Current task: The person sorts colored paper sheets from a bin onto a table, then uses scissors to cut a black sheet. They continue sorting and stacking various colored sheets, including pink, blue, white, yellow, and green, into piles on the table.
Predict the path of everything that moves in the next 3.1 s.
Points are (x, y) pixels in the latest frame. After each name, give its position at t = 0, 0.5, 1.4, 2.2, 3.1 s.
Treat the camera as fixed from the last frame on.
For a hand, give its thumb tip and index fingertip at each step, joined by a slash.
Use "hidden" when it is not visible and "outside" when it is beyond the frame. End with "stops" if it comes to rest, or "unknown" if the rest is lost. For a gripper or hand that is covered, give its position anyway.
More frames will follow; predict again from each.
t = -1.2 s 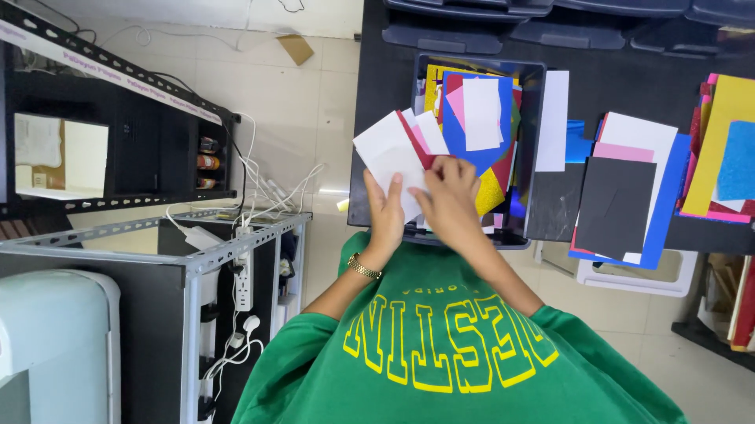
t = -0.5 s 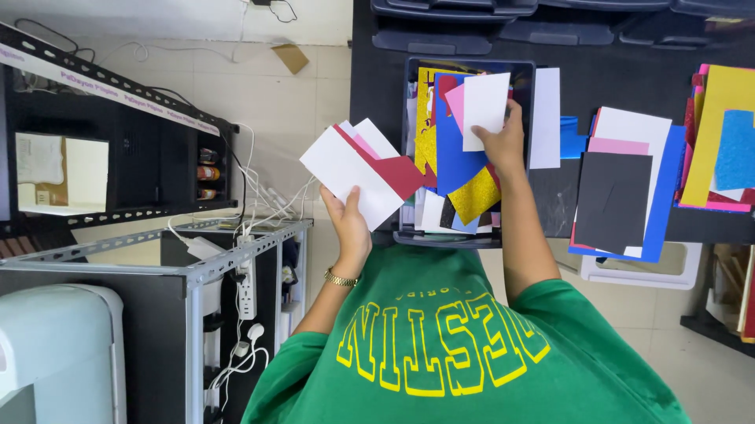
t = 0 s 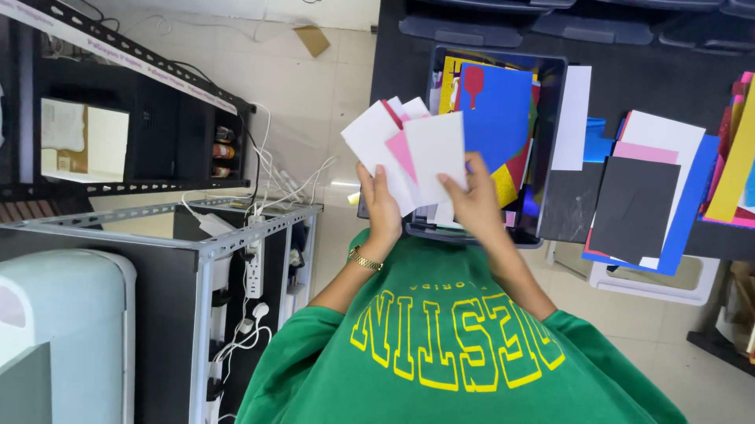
bunch of white, red and pink paper pieces: (382, 147) (389, 149) (349, 154) (365, 188) (589, 193)
small white card with pink paper piece: (433, 157) (418, 163) (348, 174) hidden (596, 190)
blue sheet with paddle-shaped cutout: (495, 118) (495, 118) (492, 121) (503, 118) outside
left hand: (383, 165)/(378, 150) (390, 169)/(381, 151) (341, 163)/(312, 155) (375, 162)/(394, 157) (577, 186)/(586, 152)
right hand: (440, 178)/(449, 161) (442, 176)/(438, 167) (453, 163)/(486, 127) (463, 151)/(490, 120) outside

